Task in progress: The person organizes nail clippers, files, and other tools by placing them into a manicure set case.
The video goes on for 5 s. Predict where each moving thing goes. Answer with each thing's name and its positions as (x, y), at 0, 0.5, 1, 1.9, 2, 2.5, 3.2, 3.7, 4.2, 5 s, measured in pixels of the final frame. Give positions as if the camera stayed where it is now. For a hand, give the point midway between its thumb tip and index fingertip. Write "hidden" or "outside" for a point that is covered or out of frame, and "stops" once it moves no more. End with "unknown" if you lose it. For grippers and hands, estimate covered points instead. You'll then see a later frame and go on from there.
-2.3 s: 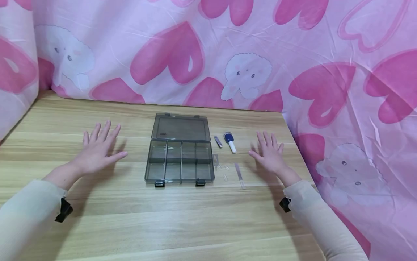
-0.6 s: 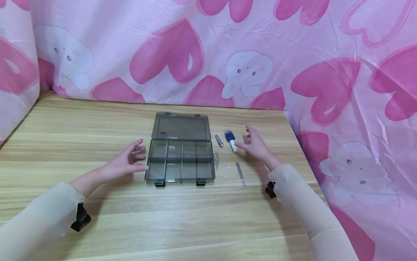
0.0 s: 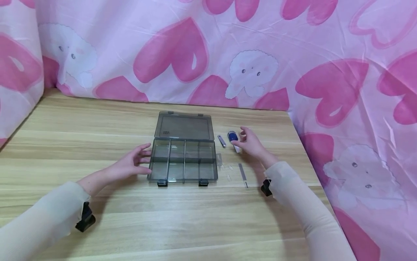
blue nail polish bottle with white cap: (234, 140) (234, 139) (235, 140) (239, 139) (239, 139) (235, 139) (222, 141) (209, 144) (202, 148) (193, 154)
right hand: (237, 134) (234, 137) (235, 137) (239, 137) (239, 137) (236, 137) (221, 139) (209, 142) (203, 145) (223, 132)

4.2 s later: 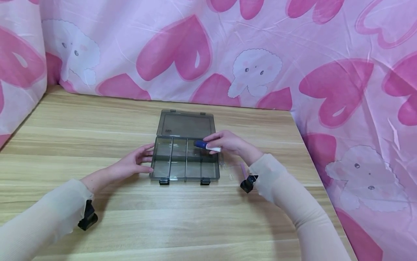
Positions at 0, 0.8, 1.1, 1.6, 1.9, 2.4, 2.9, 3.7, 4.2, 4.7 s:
blue nail polish bottle with white cap: (205, 146) (194, 153) stops
small metal nail clippers: (224, 140) (224, 140) (224, 140) (223, 139) (223, 139) (226, 139) (227, 140) (212, 143) (194, 152) (183, 159)
right hand: (206, 144) (225, 131) (227, 137) (224, 142) (225, 142) (230, 140) (232, 141) (216, 145) (199, 153) (188, 159)

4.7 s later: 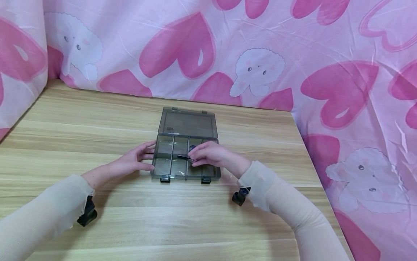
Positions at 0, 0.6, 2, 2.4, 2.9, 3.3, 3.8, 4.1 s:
small metal nail clippers: (184, 157) (176, 168) stops
clear plastic nail tip: (234, 167) (234, 167) (234, 167) (232, 165) (232, 161) (229, 151) (206, 144) (191, 143)
right hand: (190, 157) (194, 151) (235, 164) (232, 166) (234, 159) (229, 149) (206, 141) (192, 140)

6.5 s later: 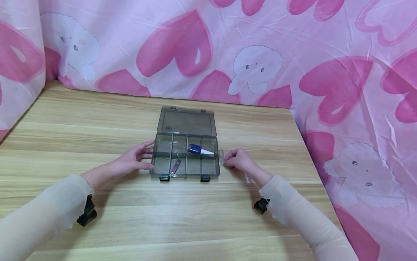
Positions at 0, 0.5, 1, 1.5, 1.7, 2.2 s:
clear plastic nail tip: (224, 163) (228, 159) (228, 153) (216, 147) (210, 145) (191, 144)
right hand: (225, 164) (231, 159) (230, 152) (218, 145) (212, 143) (192, 141)

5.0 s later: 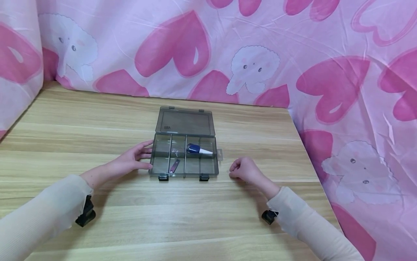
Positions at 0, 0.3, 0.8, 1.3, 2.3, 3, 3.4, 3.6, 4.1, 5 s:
clear plastic nail tip: (230, 173) (231, 173) (230, 171) (230, 166) (203, 147) (184, 143) (179, 144) hidden hidden hidden
right hand: (231, 175) (232, 174) (233, 172) (233, 166) (204, 146) (184, 143) (180, 144) (180, 143) (199, 140) (242, 161)

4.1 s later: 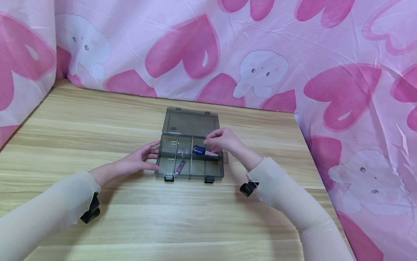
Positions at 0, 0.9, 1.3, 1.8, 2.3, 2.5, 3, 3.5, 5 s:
slim metal nail file: (253, 180) (253, 180) (249, 174) (249, 174) (249, 173) (252, 170) (255, 166) (248, 161) (215, 163)
right hand: (205, 142) (248, 165) (245, 165) (247, 174) (246, 172) (248, 170) (248, 163) (243, 159) (212, 160)

